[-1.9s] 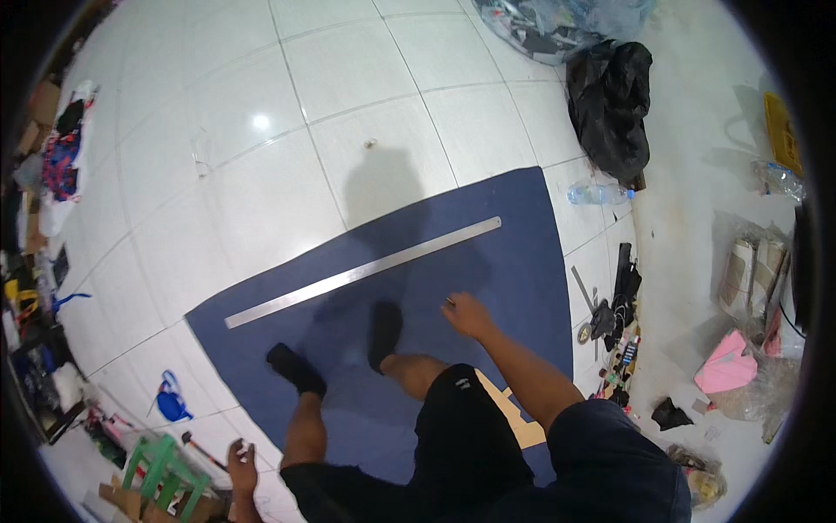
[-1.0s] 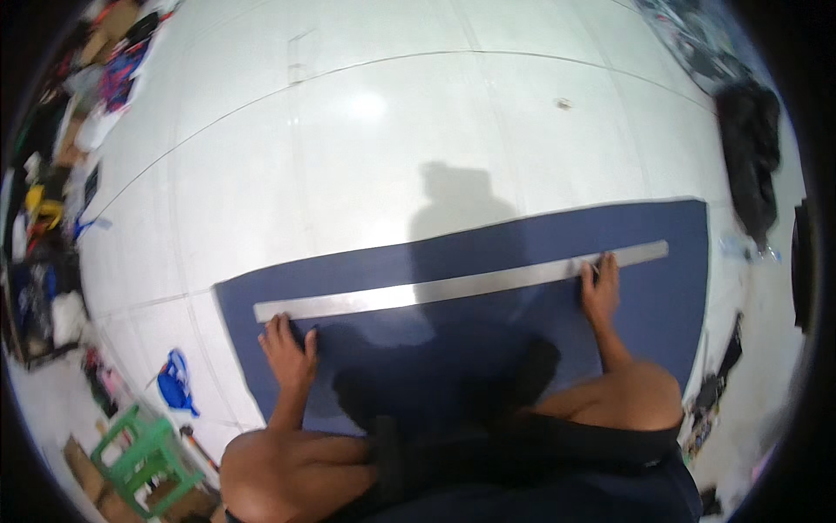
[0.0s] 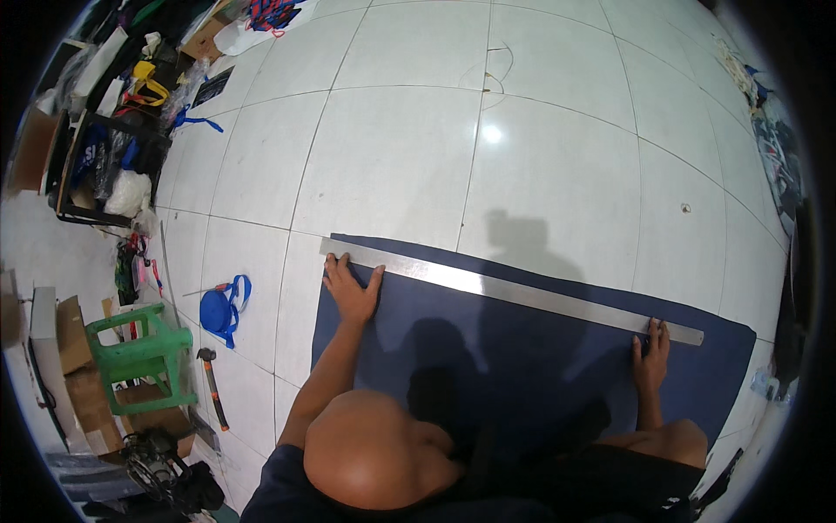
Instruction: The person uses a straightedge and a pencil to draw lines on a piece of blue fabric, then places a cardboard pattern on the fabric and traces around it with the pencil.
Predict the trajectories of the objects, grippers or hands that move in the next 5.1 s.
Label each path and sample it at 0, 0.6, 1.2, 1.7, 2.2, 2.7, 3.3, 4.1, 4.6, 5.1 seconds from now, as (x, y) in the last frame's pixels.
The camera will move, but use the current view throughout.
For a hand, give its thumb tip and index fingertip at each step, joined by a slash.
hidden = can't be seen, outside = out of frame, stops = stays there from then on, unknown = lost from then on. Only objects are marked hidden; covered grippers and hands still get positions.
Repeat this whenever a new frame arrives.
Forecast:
long metal ruler: (507, 290) (532, 298) (537, 297) (538, 306) (539, 314) (531, 301) (516, 290) (521, 289) (518, 288) (507, 285)
thin yellow pencil: (647, 344) (652, 329) (660, 310) (659, 314) (657, 328) (657, 336) (658, 334) (648, 239) (374, 233) (334, 230)
left hand: (382, 269)/(342, 254) (367, 267)/(331, 252) (360, 264)/(326, 248) (350, 266)/(320, 252) (346, 269)/(315, 254) (366, 274)/(329, 255) (377, 268)/(333, 249) (379, 266)/(329, 248) (382, 263)/(340, 251) (386, 266)/(343, 253)
right hand: (639, 340)/(656, 319) (638, 333)/(653, 313) (643, 327)/(659, 302) (644, 332)/(659, 308) (645, 334)/(658, 319) (651, 336)/(663, 323) (650, 334)/(661, 322) (646, 244)/(650, 247) (360, 229)/(362, 227) (335, 231)/(336, 231)

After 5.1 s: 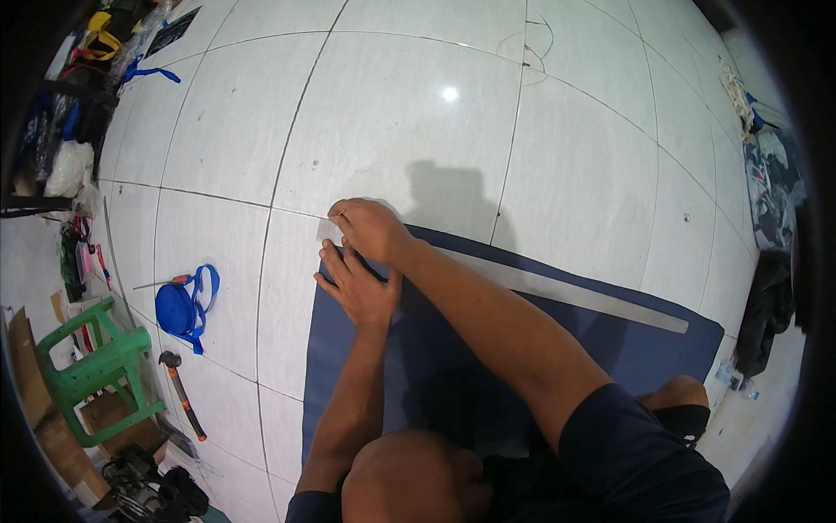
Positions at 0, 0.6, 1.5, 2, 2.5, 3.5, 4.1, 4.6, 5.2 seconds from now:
long metal ruler: (520, 280) (519, 281) (518, 283) (511, 284) (524, 280) (651, 321) (661, 327) (661, 332) (637, 362)
thin yellow pencil: (334, 216) (575, 286) (415, 251) (313, 231) (620, 287) hidden (695, 331) (698, 345) (667, 383)
left hand: (397, 259)/(341, 242) (379, 252)/(327, 238) (371, 249)/(321, 233) (379, 270)/(334, 247) (373, 251)/(329, 231) (559, 348)/(560, 296) (562, 318)/(567, 293) (559, 331)/(566, 304) (535, 350)/(544, 324)
right hand: (337, 218)/(336, 216) (567, 285)/(565, 279) (551, 296)/(553, 291) (324, 252)/(327, 237) (609, 303)/(608, 292) (679, 330)/(686, 329) (690, 323)/(692, 327) (693, 330)/(695, 339) (667, 370)/(668, 374)

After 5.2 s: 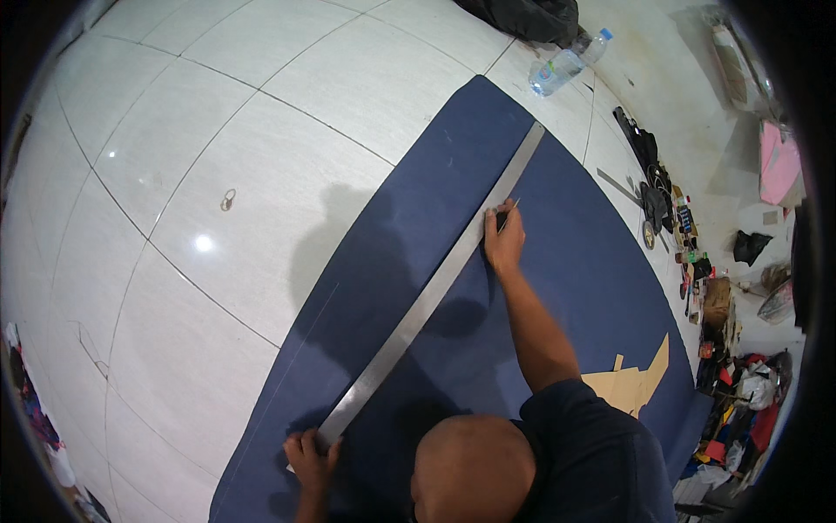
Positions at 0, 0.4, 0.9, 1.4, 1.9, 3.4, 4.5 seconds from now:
long metal ruler: (431, 295) (412, 275) (389, 248) (381, 275) (369, 279) (368, 276) (374, 263)
thin yellow pencil: (508, 216) (485, 188) (455, 159) (473, 156) (467, 153) (460, 149) (460, 149)
left hand: (338, 442)/(313, 432) (320, 419)/(305, 405) (306, 409)/(284, 401) (302, 423)/(274, 422) (294, 421)/(267, 420) (290, 426)/(268, 421) (285, 427)/(262, 425)
right hand: (487, 214)/(498, 207) (470, 200)/(478, 187) (445, 166)/(454, 153) (459, 163)/(465, 149) (452, 160)/(460, 148) (431, 155)/(458, 146) (429, 161)/(461, 148)

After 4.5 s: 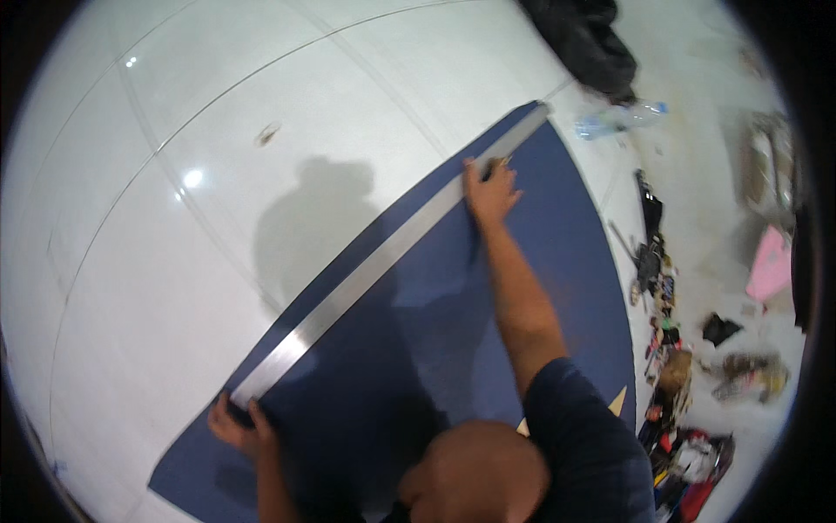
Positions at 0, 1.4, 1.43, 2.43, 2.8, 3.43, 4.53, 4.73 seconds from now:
long metal ruler: (392, 250) (397, 250) (397, 250) (409, 235) (416, 229) (416, 228) (458, 193) (458, 195)
thin yellow pencil: (499, 162) (498, 170) (499, 171) (389, 253) (390, 242) (440, 197) (546, 105) (543, 109)
left hand: (252, 401)/(226, 394) (390, 334)/(361, 296) (390, 334)/(361, 296) (391, 332)/(361, 294) (392, 329)/(360, 294) (405, 245)/(396, 229) (390, 261)/(393, 247) (395, 259)/(396, 246)
right hand: (467, 163)/(499, 161) (462, 170)/(494, 165) (461, 170)/(494, 165) (377, 260)/(370, 258) (383, 250)/(382, 245) (431, 204)/(432, 198) (539, 103)/(541, 107) (540, 107)/(542, 111)

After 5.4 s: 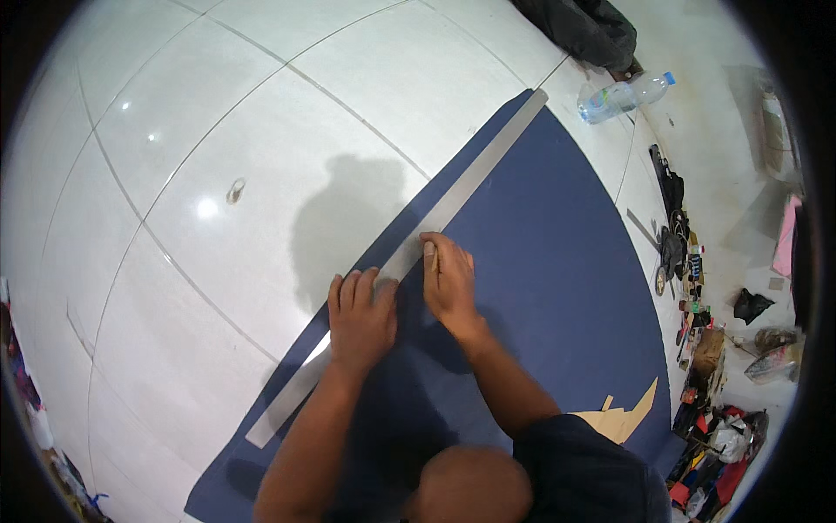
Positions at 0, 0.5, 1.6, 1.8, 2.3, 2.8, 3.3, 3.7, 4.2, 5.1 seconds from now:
long metal ruler: (402, 260) (317, 216) (278, 144) stops
thin yellow pencil: (435, 259) (332, 215) hidden hidden hidden hidden (504, 495) (539, 438) (502, 482) outside
long octagonal cardboard pattern: (600, 424) (600, 424) (600, 424) (600, 424) (600, 424) (600, 424) (600, 424) (575, 482) (409, 445) outside
left hand: (392, 308)/(388, 284) (251, 378)/(235, 348) (233, 506)/(212, 503) (234, 506)/(212, 502) (219, 495)/(200, 491) (212, 463)/(187, 459) (193, 465)/(166, 456) outside/(178, 518) (187, 520)/(178, 509) outside/(316, 522)
right hand: (424, 251)/(421, 239) (327, 217)/(334, 201) (156, 380)/(163, 365) (171, 381)/(180, 368) (432, 514)/(450, 495) outside (496, 501)/(500, 494) (538, 439)/(551, 429) (349, 494)/(349, 477) outside

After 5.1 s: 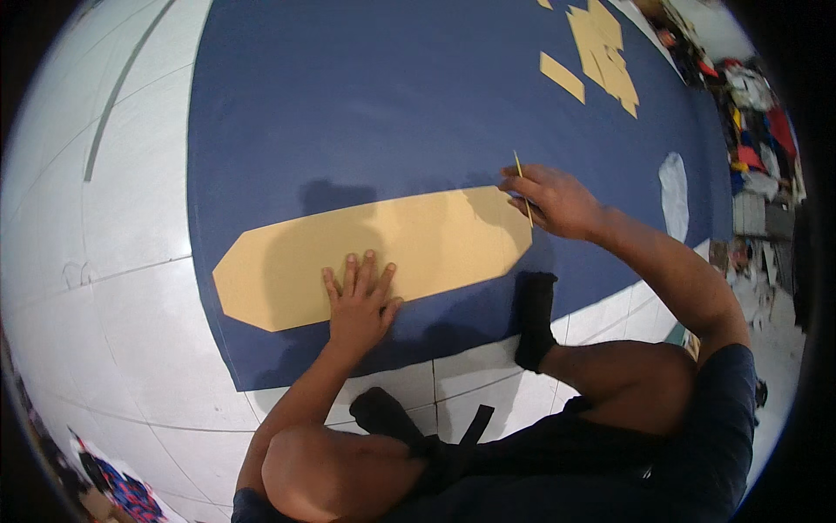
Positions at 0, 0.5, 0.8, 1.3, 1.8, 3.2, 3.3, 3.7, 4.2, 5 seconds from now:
thin yellow pencil: (522, 187) (407, 272) (405, 272) (405, 323) (411, 323) (409, 324) (410, 325) (404, 328) (401, 325) (413, 325)
long octagonal cardboard pattern: (376, 255) (378, 259) (375, 255) (380, 304) (368, 327) (369, 309) (372, 304) (380, 297) (376, 298) (367, 316)
left hand: (398, 302)/(391, 267) (365, 296)/(368, 269) (289, 322)/(282, 307) (307, 371)/(289, 354) (257, 349)/(241, 339) (226, 331)/(222, 331) (224, 330)/(220, 330) (217, 329)/(215, 331) (216, 330)/(213, 332) (229, 331)/(223, 331)
right hand: (514, 209)/(502, 190) (395, 279)/(388, 254) (393, 283)/(387, 258) (393, 330)/(389, 307) (400, 328)/(395, 306) (396, 331)/(391, 306) (395, 332)/(391, 307) (390, 335)/(385, 312) (388, 334)/(384, 311) (400, 330)/(394, 307)

